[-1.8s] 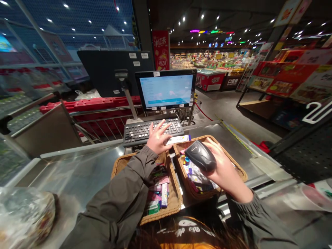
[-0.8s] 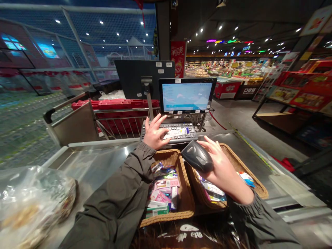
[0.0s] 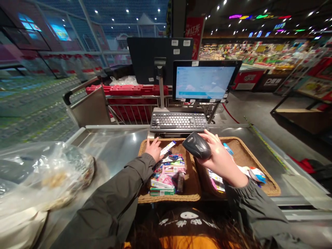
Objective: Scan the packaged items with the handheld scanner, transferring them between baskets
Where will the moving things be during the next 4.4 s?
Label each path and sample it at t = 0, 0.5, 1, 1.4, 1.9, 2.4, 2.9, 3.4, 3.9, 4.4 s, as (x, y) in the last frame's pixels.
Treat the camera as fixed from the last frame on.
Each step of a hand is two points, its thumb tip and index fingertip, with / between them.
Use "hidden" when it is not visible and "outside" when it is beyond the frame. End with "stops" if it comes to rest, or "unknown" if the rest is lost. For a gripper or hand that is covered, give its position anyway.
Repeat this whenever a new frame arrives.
black handheld barcode scanner: (197, 146) (245, 137) (262, 143) (254, 140) (258, 129) (221, 136) (213, 143) (205, 148) (200, 150) (193, 156)
blue glue bottle: hidden hidden hidden (222, 146) (238, 120) (221, 111) (200, 112) (184, 116) (166, 136) (165, 165)
left hand: (164, 155)/(161, 153) (188, 157)/(187, 145) (211, 161)/(211, 151) (208, 150)/(208, 148) (204, 128)/(204, 125) (190, 119)/(190, 116) (179, 119)/(180, 115) (172, 121)/(172, 117) (160, 136)/(161, 133) (160, 164)/(161, 161)
right hand: (199, 156)/(195, 144) (240, 148)/(241, 135) (256, 153)/(260, 138) (252, 150)/(253, 135) (251, 138)/(256, 124) (221, 146)/(220, 132) (216, 153)/(211, 139) (209, 157)/(202, 144) (203, 160)/(197, 147) (199, 166)/(191, 152)

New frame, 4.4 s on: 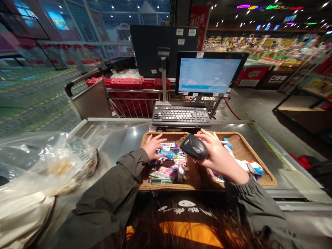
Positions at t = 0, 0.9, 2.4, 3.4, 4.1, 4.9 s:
black handheld barcode scanner: (195, 147) (264, 146) (251, 135) (220, 139) (208, 141) (240, 140)
blue glue bottle: (168, 154) hidden hidden (168, 170) stops
pink and white blister pack: hidden hidden (212, 108) (179, 103) (169, 127) (175, 164)
left hand: (161, 155)/(162, 153) (198, 147)/(197, 146) (202, 100)/(199, 105) (160, 96)/(160, 102) (156, 120)/(156, 124) (174, 145)/(174, 141)
right hand: (200, 157)/(193, 143) (258, 154)/(264, 142) (246, 142)/(250, 131) (218, 149)/(218, 134) (208, 152)/(206, 139) (235, 150)/(238, 138)

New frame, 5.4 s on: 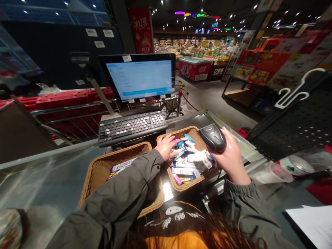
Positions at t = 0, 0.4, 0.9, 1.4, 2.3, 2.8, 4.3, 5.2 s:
black handheld barcode scanner: (213, 138) (220, 134) (218, 131) (199, 130) (153, 149) (149, 156) (206, 145) (210, 136)
slim white and purple packet: hidden hidden (193, 143) (162, 120) (121, 117) (119, 128) hidden (126, 165)
left hand: (177, 154)/(178, 146) (195, 152)/(193, 147) (188, 146)/(189, 145) (154, 126)/(151, 125) (110, 126)/(109, 124) (108, 136)/(107, 134) (162, 151)/(162, 147) (186, 133)/(186, 136)
right hand: (208, 146)/(213, 133) (215, 141)/(220, 129) (214, 138)/(217, 127) (196, 139)/(195, 126) (158, 159)/(150, 145) (153, 167)/(146, 153) (205, 155)/(204, 142) (208, 144)/(208, 134)

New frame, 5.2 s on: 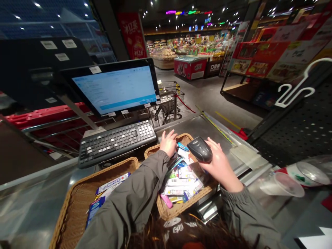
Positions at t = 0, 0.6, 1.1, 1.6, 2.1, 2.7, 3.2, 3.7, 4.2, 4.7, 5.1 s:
black handheld barcode scanner: (200, 149) (188, 152) (179, 164) (190, 162) (183, 156) (181, 146) (145, 165) (126, 177) (123, 181) (118, 187) (119, 189)
pink and yellow correction tape: hidden (147, 141) hidden hidden hidden (164, 155) (113, 142) (90, 148) (86, 156) (94, 172) (106, 182)
left hand: (176, 144)/(177, 146) (130, 138)/(134, 140) (164, 156)/(166, 157) (161, 160)/(163, 162) (163, 163)/(163, 160) (158, 158)/(156, 155) (103, 152)/(103, 142) (79, 160)/(79, 148) (75, 167)/(77, 156) (86, 180)/(88, 172) (100, 187)/(102, 182)
right hand: (198, 159)/(199, 147) (186, 163)/(187, 148) (177, 176)/(177, 158) (188, 174)/(188, 157) (182, 165)/(182, 150) (181, 158)/(179, 146) (148, 178)/(145, 162) (131, 191)/(124, 174) (129, 196)/(123, 179) (123, 202)/(118, 185) (122, 204)/(119, 187)

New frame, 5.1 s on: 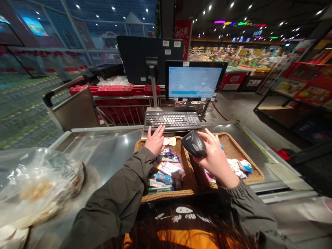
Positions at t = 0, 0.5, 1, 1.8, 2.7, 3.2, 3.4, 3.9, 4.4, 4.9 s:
black handheld barcode scanner: (194, 144) (190, 149) (217, 146) (240, 142) (237, 138) (238, 139) (237, 139) (237, 139) (241, 139) (232, 138)
pink and yellow correction tape: (169, 142) (163, 151) (163, 150) (162, 150) (162, 150) (162, 150) (162, 150) (162, 150) (162, 150) hidden
pink rectangular packet: hidden hidden hidden (208, 142) (210, 144) (210, 144) (211, 145) (213, 147) (217, 145) (210, 124)
left hand: (164, 144)/(164, 142) (159, 153)/(158, 151) (170, 153)/(170, 148) (204, 141)/(201, 143) (208, 155)/(200, 146) (208, 148)/(202, 147) (209, 152)/(203, 147) (207, 155)/(203, 148) (208, 148)/(206, 141) (195, 130)/(194, 123)
right hand: (195, 154)/(194, 142) (193, 159)/(189, 145) (218, 155)/(217, 144) (237, 149)/(239, 140) (235, 145)/(235, 137) (236, 146)/(237, 136) (236, 146)/(236, 137) (236, 146)/(236, 137) (238, 146)/(240, 136) (231, 147)/(231, 136)

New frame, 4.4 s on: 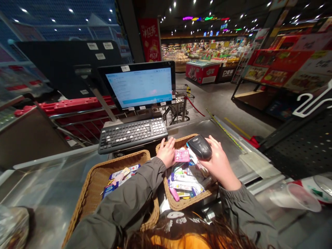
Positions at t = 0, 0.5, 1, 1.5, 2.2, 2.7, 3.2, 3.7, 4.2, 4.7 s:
black handheld barcode scanner: (200, 147) (183, 154) (155, 167) (146, 174) (142, 177) (149, 176) (186, 163) (206, 161) (204, 156) (176, 152)
pink rectangular packet: (181, 156) (152, 144) (109, 153) (92, 157) (101, 174) (112, 183) (123, 181) stops
slim white and purple packet: hidden hidden hidden hidden hidden hidden hidden hidden (179, 171) (149, 136)
left hand: (176, 158)/(174, 150) (146, 148)/(144, 140) (113, 155)/(112, 144) (102, 157)/(101, 145) (112, 170)/(110, 159) (119, 183)/(119, 173) (137, 177)/(136, 170) (180, 179)/(177, 174) (172, 164)/(173, 168) (127, 136)/(132, 139)
right hand: (198, 157)/(199, 144) (183, 165)/(182, 151) (158, 181)/(154, 164) (148, 186)/(144, 171) (143, 190)/(140, 174) (150, 189)/(148, 172) (183, 175)/(186, 161) (202, 171)/(205, 156) (201, 168)/(204, 152) (176, 164)/(174, 151)

